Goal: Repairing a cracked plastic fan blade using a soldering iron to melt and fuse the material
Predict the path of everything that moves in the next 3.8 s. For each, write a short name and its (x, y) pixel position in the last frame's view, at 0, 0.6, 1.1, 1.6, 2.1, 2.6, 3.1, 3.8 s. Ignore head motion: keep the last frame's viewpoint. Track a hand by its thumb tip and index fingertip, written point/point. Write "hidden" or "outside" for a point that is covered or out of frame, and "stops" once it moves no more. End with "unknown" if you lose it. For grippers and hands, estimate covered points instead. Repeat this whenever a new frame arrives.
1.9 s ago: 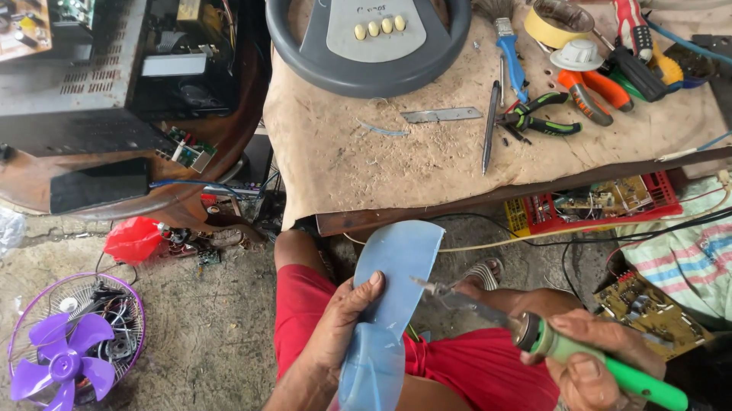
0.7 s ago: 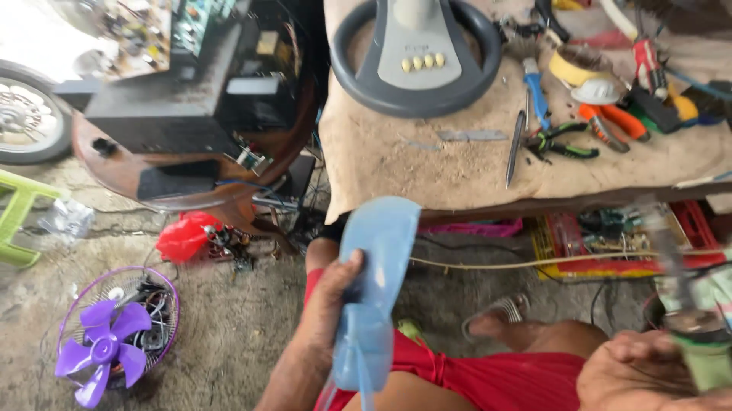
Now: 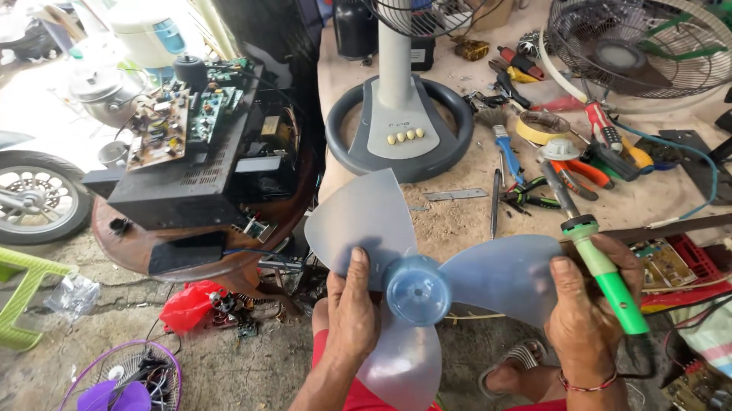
translucent blue three-blade fan propeller: (417, 292) (444, 302) (466, 291) (463, 298) (462, 293) (461, 220) (429, 209) (399, 190)
green-handled soldering iron: (588, 242) (622, 249) (694, 286) (650, 313) (665, 277) (666, 250) (611, 252) (615, 288)
left hand: (358, 254)/(373, 244) (396, 315)/(415, 246) (385, 278)/(391, 270) (451, 281)/(469, 267) (328, 287)/(345, 281) (283, 267)/(323, 233) (439, 247)/(448, 226) (397, 210)/(392, 224)
right hand: (560, 263)/(596, 243) (592, 267)/(632, 257) (647, 296)/(692, 291) (610, 322)/(657, 329) (633, 291)/(676, 288) (625, 251)/(674, 250) (578, 251)/(618, 248) (597, 304)/(625, 295)

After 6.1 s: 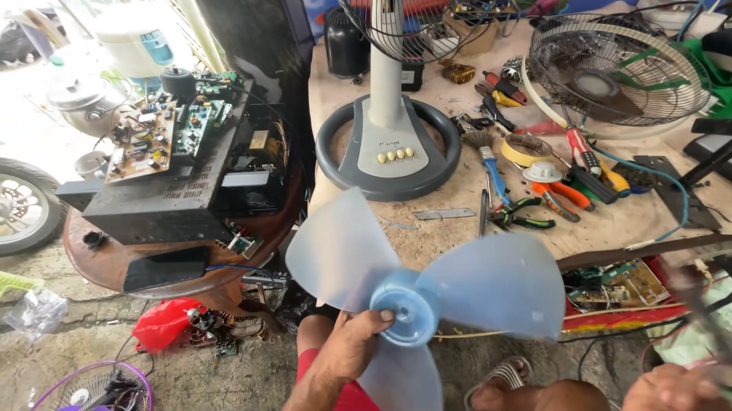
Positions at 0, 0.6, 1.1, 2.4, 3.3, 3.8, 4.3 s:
translucent blue three-blade fan propeller: (404, 308) (405, 374) (408, 377) (375, 252) (347, 233) (347, 230) (332, 228)
green-handled soldering iron: (703, 308) (551, 344) (564, 339) (654, 367) (618, 365) (565, 386) (518, 396)
left hand: (388, 318)/(401, 282) (397, 369)/(417, 360) (393, 384)/(417, 368) (366, 263)/(372, 253) (351, 248)/(358, 242) (347, 247)/(356, 236) (333, 250)/(344, 228)
right hand: (709, 389)/(727, 382) (584, 346)/(563, 332) (597, 337)/(572, 325) (695, 387)/(651, 377) (658, 384)/(619, 375) (598, 401)/(579, 377) (538, 388)/(496, 393)

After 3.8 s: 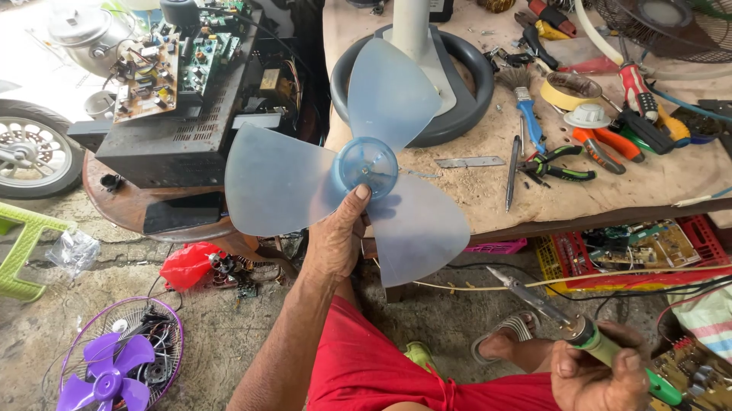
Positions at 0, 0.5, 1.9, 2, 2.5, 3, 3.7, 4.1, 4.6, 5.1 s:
translucent blue three-blade fan propeller: (366, 169) (349, 168) (351, 173) (348, 176) (339, 170) (321, 182) (464, 214) (462, 239) (417, 242) (398, 288)
green-handled soldering iron: (589, 338) (534, 345) (493, 319) (486, 318) (571, 343) (558, 312) (603, 255) outside (581, 283) (584, 327)
left hand: (366, 186)/(376, 176) (350, 190)/(362, 168) (353, 195)/(363, 205) (352, 196)/(376, 188) (351, 189)/(349, 170) (336, 198)/(362, 183) (464, 247)/(454, 191) (445, 255)/(454, 222) (418, 219)/(362, 165) (387, 236)/(349, 190)
right hand: (624, 354)/(605, 330) (556, 338)/(511, 340) (504, 308)/(474, 340) (502, 304)/(477, 326) (604, 360)/(593, 341) (595, 357)/(585, 313) (539, 281)/(604, 258) (688, 253)/outside (550, 313)/(546, 291) (643, 325)/(564, 355)

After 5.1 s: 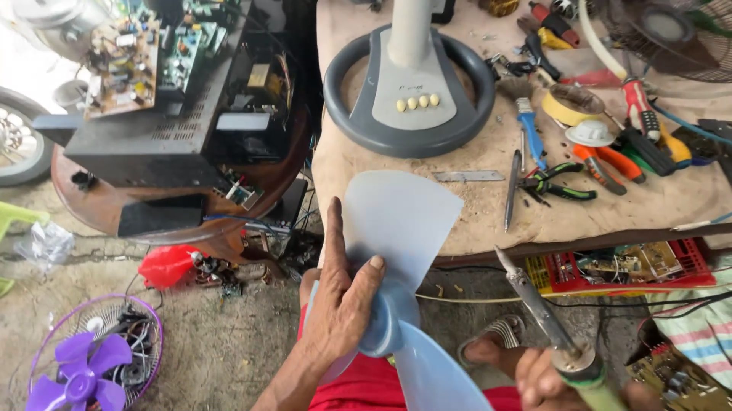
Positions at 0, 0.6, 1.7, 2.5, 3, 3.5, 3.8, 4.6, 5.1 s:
translucent blue three-blade fan propeller: (384, 314) (369, 349) (379, 350) (382, 352) (383, 352) (387, 354) (387, 353) (391, 357) (391, 361)
green-handled soldering iron: (574, 360) (518, 367) (508, 369) (511, 368) (514, 365) (512, 369) (515, 369) (533, 361) (531, 362)
left hand: (374, 259)/(335, 205) (359, 288)/(341, 230) (375, 290)/(363, 235) (379, 290)/(367, 237) (381, 292)/(369, 238) (387, 295)/(377, 240) (387, 295)/(378, 240) (392, 301)/(386, 247) (394, 304)/(387, 250)
right hand: (635, 362)/(553, 387) (546, 371)/(526, 354) (534, 372)/(518, 353) (539, 369)/(521, 351) (538, 371)/(520, 354) (540, 371)/(524, 356) (545, 371)/(525, 355) (561, 366)/(546, 355) (567, 364)/(548, 351)

